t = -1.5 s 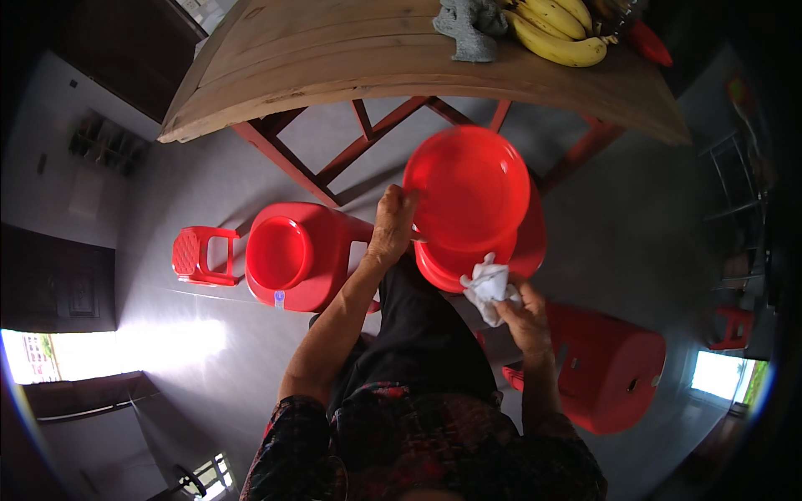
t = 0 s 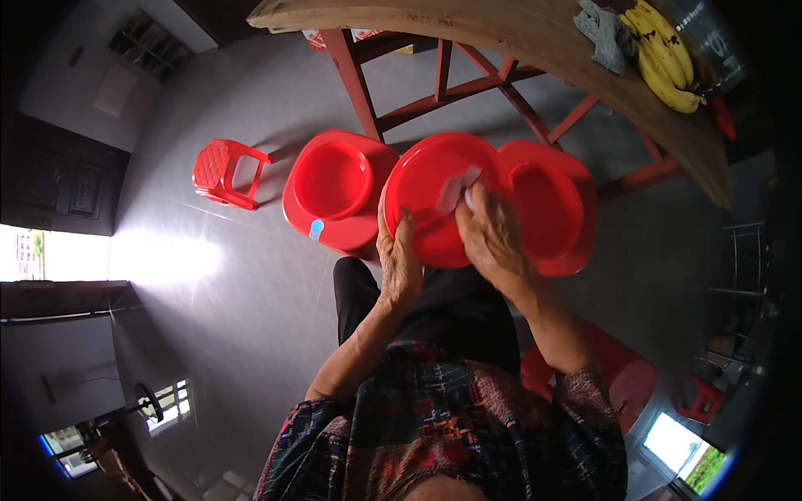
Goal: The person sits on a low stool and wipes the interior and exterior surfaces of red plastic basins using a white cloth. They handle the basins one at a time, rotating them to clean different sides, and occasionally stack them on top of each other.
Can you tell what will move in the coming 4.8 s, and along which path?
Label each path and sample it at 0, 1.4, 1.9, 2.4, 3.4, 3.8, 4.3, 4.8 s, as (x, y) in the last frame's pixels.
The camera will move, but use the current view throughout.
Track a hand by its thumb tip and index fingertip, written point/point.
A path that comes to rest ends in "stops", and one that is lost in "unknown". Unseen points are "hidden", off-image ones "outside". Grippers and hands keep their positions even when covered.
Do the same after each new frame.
red plastic basin: (447, 199) (423, 203) (427, 201) (417, 210) (409, 200) (401, 199) (415, 201) (398, 207)
white cloth: (459, 190) (412, 225) (423, 239) (433, 235) (420, 244) (395, 242) (421, 234) (423, 217)
left hand: (403, 211)/(398, 189) (381, 214)/(365, 186) (403, 209)/(369, 172) (379, 222)/(356, 192) (378, 201)/(343, 166) (364, 226)/(324, 199) (373, 220)/(352, 191) (352, 205)/(344, 183)
right hand: (464, 218)/(464, 208) (414, 254)/(401, 223) (428, 261)/(418, 242) (436, 245)/(421, 228) (422, 259)/(410, 240) (404, 269)/(391, 244) (410, 252)/(402, 230) (432, 249)/(416, 224)

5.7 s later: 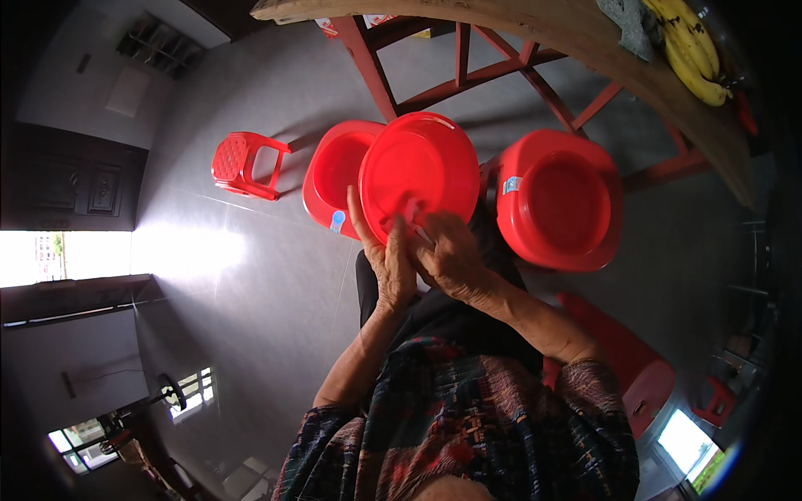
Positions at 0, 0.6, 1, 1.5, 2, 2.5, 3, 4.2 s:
red plastic basin: (420, 179) (446, 234) (443, 215) (442, 215) (446, 219) (430, 211) (431, 196) (450, 222)
white cloth: (416, 225) (431, 178) (470, 232) (442, 187) (406, 239) (456, 165) (500, 183) (458, 161)
left hand: (397, 215)/(357, 188) (402, 212)/(407, 199) (398, 207)/(389, 188) (389, 213)/(398, 200) (377, 223)/(400, 211) (384, 222)/(379, 204) (398, 221)/(388, 204) (437, 245)/(445, 235)
right hand: (415, 252)/(404, 230) (443, 194)/(430, 181) (467, 246)/(455, 229) (448, 200)/(446, 190) (402, 244)/(399, 230) (462, 179)/(462, 168) (485, 197)/(497, 174) (465, 171)/(456, 165)

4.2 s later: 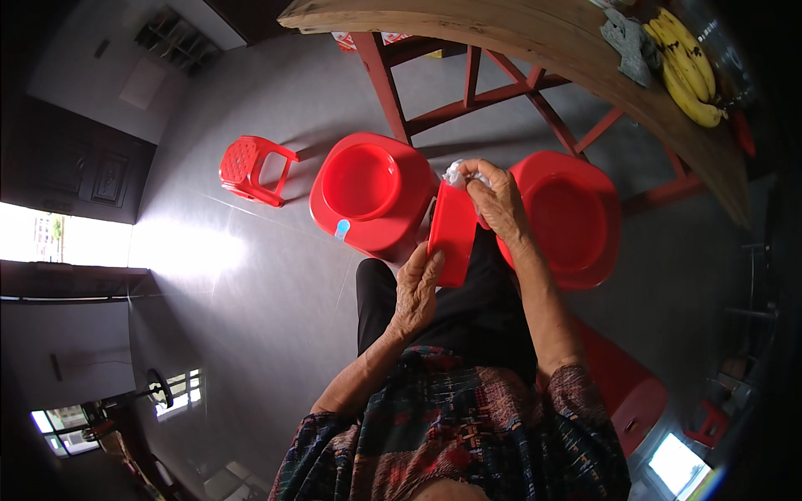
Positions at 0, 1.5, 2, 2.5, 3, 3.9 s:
red plastic basin: (452, 233) (443, 252) (429, 231) (426, 223) (446, 247) (437, 253)
white cloth: (462, 175) (435, 196) (488, 216) (425, 248) (445, 191) (437, 216)
left hand: (439, 253)/(447, 245) (399, 236)/(422, 227) (366, 225)/(396, 212) (373, 222)/(408, 218) (433, 256)/(444, 255) (447, 300)/(439, 280)
right hand: (468, 185)/(460, 179) (440, 221)/(436, 207) (498, 220)/(486, 196) (433, 281)/(421, 258) (461, 203)/(447, 196) (451, 226)/(444, 211)

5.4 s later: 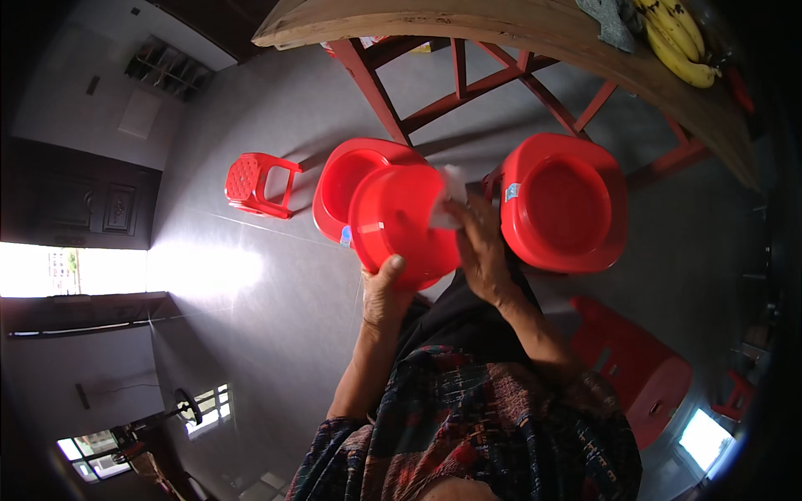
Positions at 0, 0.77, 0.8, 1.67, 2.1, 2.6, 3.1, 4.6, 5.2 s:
red plastic basin: (406, 227) (435, 222) (433, 223) (424, 217) (417, 232) (419, 233) (453, 264) (400, 212) (426, 226)
white cloth: (449, 197) (402, 265) (399, 263) (444, 283) (472, 235) (476, 197) (445, 177) (456, 276) (426, 236)
left hand: (399, 259)/(396, 223) (405, 255)/(417, 250) (401, 255)/(417, 249) (440, 259)/(433, 245) (447, 282)/(447, 267) (386, 239)/(376, 222) (433, 264)/(433, 242) (386, 241)/(377, 221) (379, 237)/(383, 219)
right hand: (464, 230)/(451, 199) (420, 283)/(406, 267) (422, 275)/(406, 261) (452, 245)/(436, 245) (458, 225)/(458, 209) (466, 224)/(474, 218) (462, 186)/(446, 164) (465, 241)/(450, 244) (450, 259)/(446, 249)

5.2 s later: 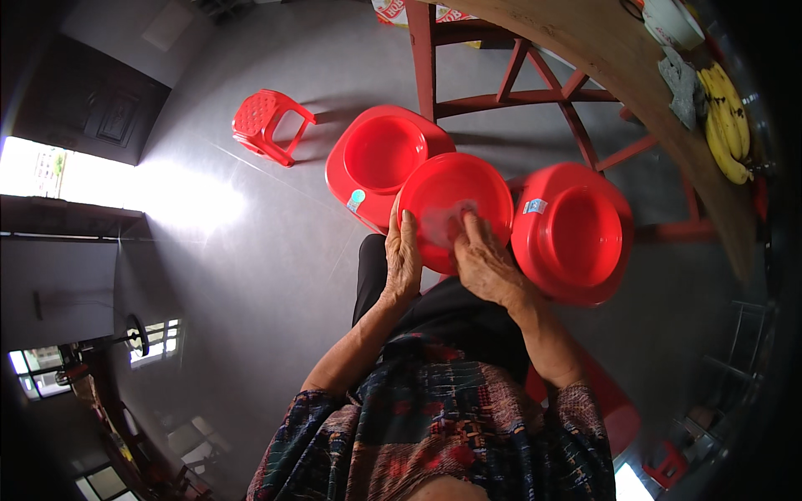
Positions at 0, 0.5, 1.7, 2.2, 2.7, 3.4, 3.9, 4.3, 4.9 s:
red plastic basin: (455, 213) (453, 208) (455, 212) (370, 151) (380, 155) (387, 154) stops
white cloth: (446, 223) (455, 196) (429, 269) (457, 283) (470, 296) (497, 294) (534, 300) stops
left hand: (407, 210)/(411, 193) (411, 208)/(406, 189) (410, 207)/(403, 180) (325, 161)/(324, 163) (347, 159)/(339, 162) (443, 190)/(438, 177) (544, 206)/(533, 197) (544, 205)/(533, 201) (560, 204)/(544, 196)
right hand: (464, 252)/(462, 241) (461, 229)/(458, 189) (429, 272)/(416, 244) (472, 299)/(460, 285) (481, 307)/(469, 288) (506, 303)/(500, 282) (536, 318)/(534, 295) (541, 312)/(543, 294) (543, 312)/(541, 294)

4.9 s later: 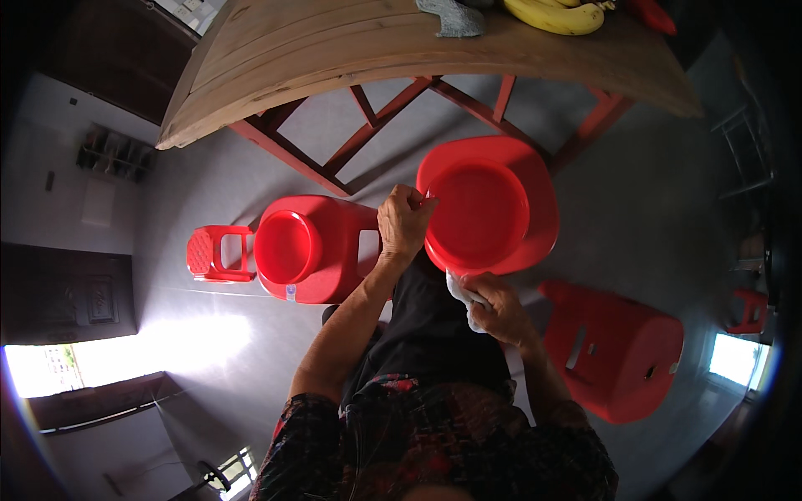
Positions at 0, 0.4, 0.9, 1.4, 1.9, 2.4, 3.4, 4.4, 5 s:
red plastic basin: (476, 213) (458, 193) (398, 227) (385, 243) (380, 246) (364, 250) (351, 241) (348, 258) (328, 256)
white cloth: (466, 297) (468, 306) (395, 195) (352, 236) (355, 238) (340, 285) (363, 280) (368, 285) (348, 288)
left hand: (434, 201)/(415, 204) (413, 197)/(407, 201) (359, 254)/(343, 216) (331, 251)/(344, 231) (331, 259)/(339, 235) (306, 263)/(341, 254) (332, 264)/(299, 238) (312, 273)/(301, 251) (327, 277)/(297, 255)
right hand: (475, 307)/(467, 291) (481, 310)/(468, 291) (423, 217)/(417, 199) (373, 264)/(363, 242) (382, 259)/(374, 247) (363, 297)/(334, 291) (368, 293)/(356, 283) (369, 301)/(355, 277) (356, 298)/(346, 292)

